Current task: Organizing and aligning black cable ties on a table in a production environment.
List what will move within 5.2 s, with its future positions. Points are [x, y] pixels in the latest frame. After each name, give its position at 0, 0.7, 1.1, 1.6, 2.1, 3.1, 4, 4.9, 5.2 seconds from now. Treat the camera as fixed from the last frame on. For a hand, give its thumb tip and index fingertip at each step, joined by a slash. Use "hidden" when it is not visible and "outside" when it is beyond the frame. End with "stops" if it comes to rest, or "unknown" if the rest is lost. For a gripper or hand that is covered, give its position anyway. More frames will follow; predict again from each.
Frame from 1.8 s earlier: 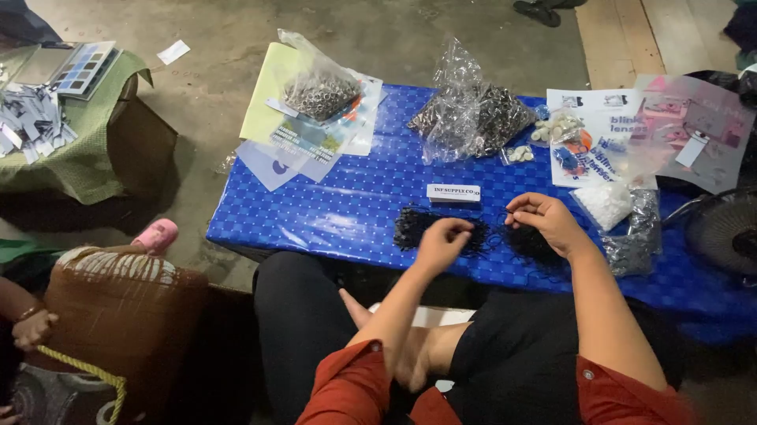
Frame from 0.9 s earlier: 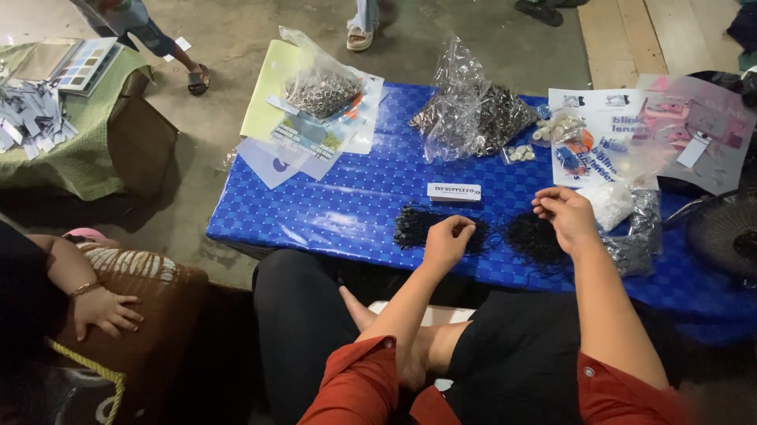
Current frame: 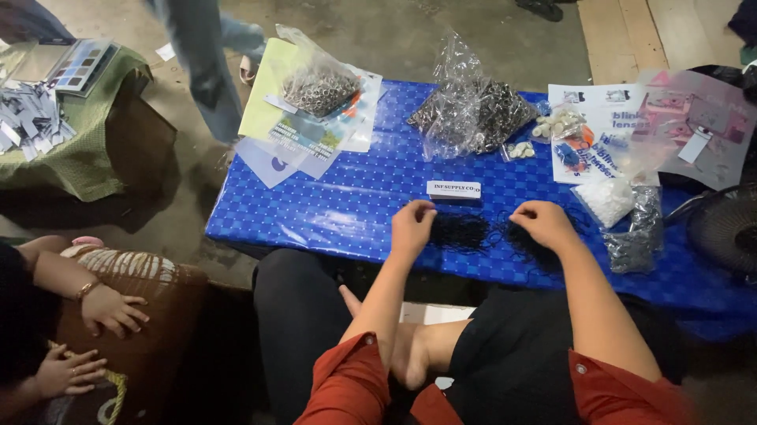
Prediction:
thin black cable tie: [473, 215] [450, 214] hidden hidden hidden hidden hidden hidden hidden
thin black cable tie: hidden hidden [504, 214] [498, 222] [482, 215] [470, 232] hidden hidden hidden
left hand: [433, 213]/[433, 207] [410, 211]/[412, 208] [412, 215]/[413, 209] [498, 225]/[499, 217] [463, 216]/[464, 212] [468, 232]/[468, 227] [405, 234]/[403, 231] [397, 229]/[401, 227] [396, 230]/[400, 228]
right hand: [513, 218]/[512, 220] [491, 217]/[486, 215] [514, 205]/[505, 194] [506, 210]/[498, 200] [505, 212]/[497, 203] [475, 249]/[459, 225] [503, 216]/[502, 218] [503, 229]/[506, 234] [519, 218]/[520, 227]

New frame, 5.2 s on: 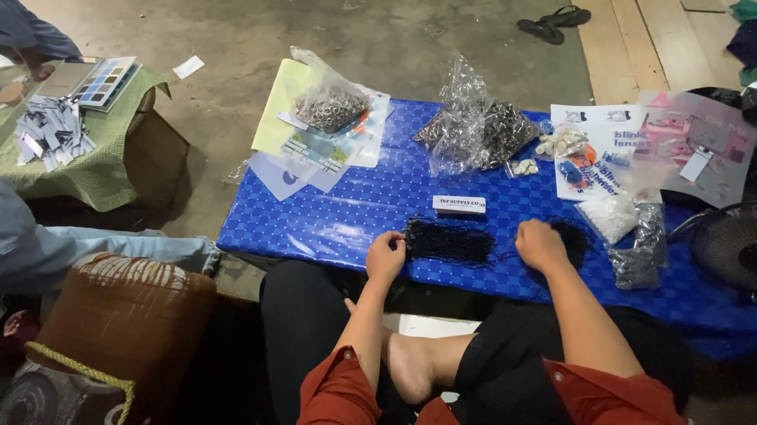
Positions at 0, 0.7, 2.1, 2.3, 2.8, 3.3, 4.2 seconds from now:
thin black cable tie: hidden [471, 245] [444, 255] hidden hidden hidden hidden
thin black cable tie: hidden hidden hidden hidden hidden [508, 254] [484, 244]
left hand: [402, 243]/[406, 241] [459, 256]/[463, 246] [406, 254]/[407, 251] [406, 252]/[409, 249] [429, 269]/[428, 263] [422, 265]/[422, 260] [433, 255]/[436, 252]
right hand: [522, 233]/[523, 243] [476, 254]/[478, 241] [486, 261]/[482, 264] [506, 242]/[500, 241] [516, 259]/[517, 257] [518, 258]/[518, 258] [497, 245]/[501, 244]

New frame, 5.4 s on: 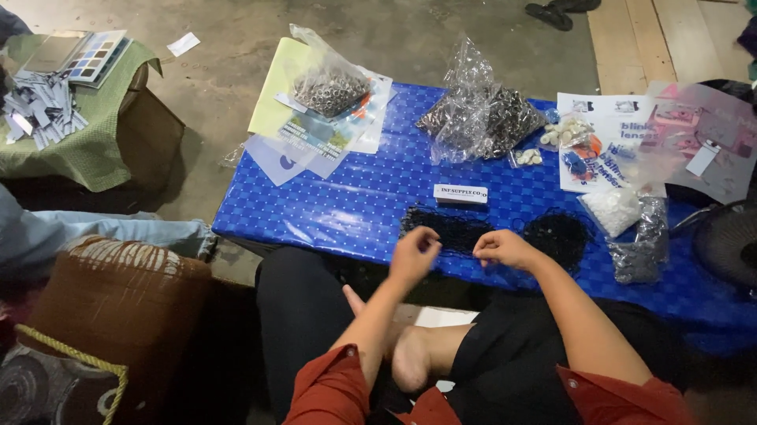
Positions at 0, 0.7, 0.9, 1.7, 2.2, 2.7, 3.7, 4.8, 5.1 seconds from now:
thin black cable tie: hidden hidden hidden [530, 228] [561, 206] [476, 236] [446, 248] hidden hidden
left hand: [437, 245]/[438, 239] [407, 246]/[406, 242] [406, 239]/[407, 238] [399, 233]/[404, 231] [396, 231]/[403, 228] [448, 242]/[452, 236] [405, 244]/[406, 247] [401, 236]/[404, 235] [394, 231]/[399, 228]
right hand: [475, 255]/[471, 256] [486, 246]/[489, 250] [538, 214]/[537, 213] [528, 225]/[527, 223] [573, 193]/[577, 184] [490, 230]/[488, 226] [484, 250]/[487, 253] [521, 234]/[522, 231] [571, 191]/[571, 189]

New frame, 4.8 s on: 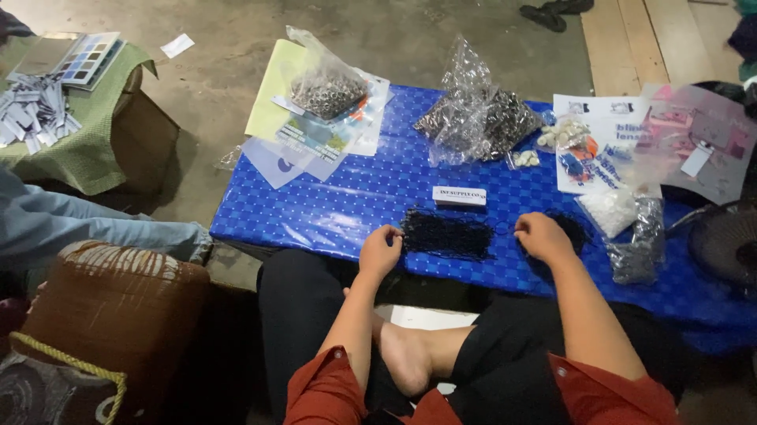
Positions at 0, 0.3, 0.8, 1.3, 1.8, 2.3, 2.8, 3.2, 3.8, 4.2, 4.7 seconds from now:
thin black cable tie: hidden [550, 204] [535, 216] [491, 226] [461, 222] hidden hidden hidden hidden hidden hidden
thin black cable tie: hidden hidden hidden hidden hidden [519, 218] [516, 218] [511, 221] [511, 226] [515, 234] [498, 223]
left hand: [399, 237]/[403, 236] [392, 232]/[398, 230] [440, 236]/[447, 231] [495, 227]/[490, 222] [421, 218]/[419, 215] [410, 223]/[408, 221] [471, 235]/[476, 218] [496, 241]/[498, 228] [500, 240]/[498, 225] [512, 238]/[516, 232] [497, 223]/[498, 218]
right hand: [519, 234]/[519, 232] [568, 191]/[568, 189] [551, 194]/[552, 196] [492, 225]/[488, 223] [501, 228]/[498, 226] [518, 212]/[518, 208] [530, 208]/[529, 204] [531, 203]/[528, 201] [530, 208]/[529, 206] [531, 209]/[528, 207] [500, 235]/[491, 213]

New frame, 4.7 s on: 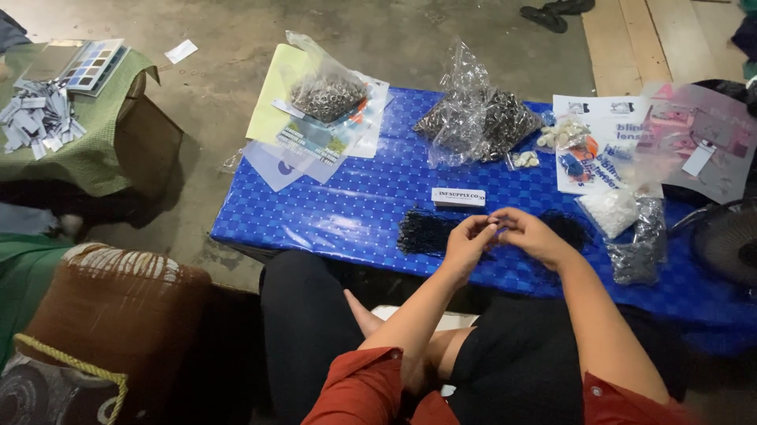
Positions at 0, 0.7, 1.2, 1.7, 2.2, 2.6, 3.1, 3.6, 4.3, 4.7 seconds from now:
thin black cable tie: [494, 226] [486, 212] [474, 240] [464, 233] hidden hidden hidden hidden hidden hidden
thin black cable tie: hidden hidden hidden hidden hidden hidden [529, 220] [535, 207] [462, 252] [448, 235]
left hand: [494, 226]/[494, 221] [452, 206]/[451, 201] [472, 247]/[477, 246] [430, 233]/[444, 225] [412, 223]/[414, 212] [407, 235]/[414, 226] [406, 237]/[414, 228] [405, 237]/[413, 229] [461, 255]/[462, 249] [410, 232]/[409, 228]
right hand: [497, 238]/[488, 216] [522, 217]/[519, 212] [480, 253]/[461, 227] [491, 239]/[489, 242] [495, 230]/[493, 223] [554, 219]/[550, 215] [533, 214]/[533, 210] [546, 191]/[539, 194] [462, 250]/[463, 260] [487, 237]/[485, 246]

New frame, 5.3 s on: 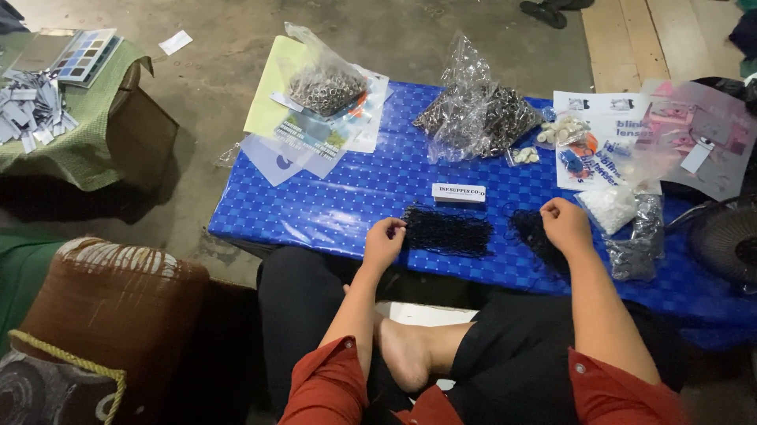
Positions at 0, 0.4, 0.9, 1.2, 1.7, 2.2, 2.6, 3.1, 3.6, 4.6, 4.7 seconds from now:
thin black cable tie: hidden hidden [517, 211] [467, 233] [457, 242] [448, 219] hidden hidden hidden hidden hidden
thin black cable tie: hidden hidden hidden hidden hidden hidden hidden hidden [549, 208] [458, 246] [455, 238]
left hand: [403, 231]/[406, 228] [393, 227]/[397, 224] [394, 226]/[398, 222] [438, 236]/[442, 232] [445, 239]/[446, 235] [411, 217]/[411, 215] [394, 216]/[397, 212] [395, 219]/[399, 215] [395, 219]/[399, 215] [449, 246]/[451, 241] [438, 239]/[439, 234]
right hand: [543, 214]/[540, 212] [519, 236]/[515, 233] [527, 203]/[530, 203] [483, 236]/[481, 228] [472, 245]/[467, 242] [492, 227]/[484, 226] [523, 212]/[517, 209] [509, 229]/[510, 230] [556, 196]/[551, 196] [466, 246]/[466, 252] [473, 241]/[473, 245]

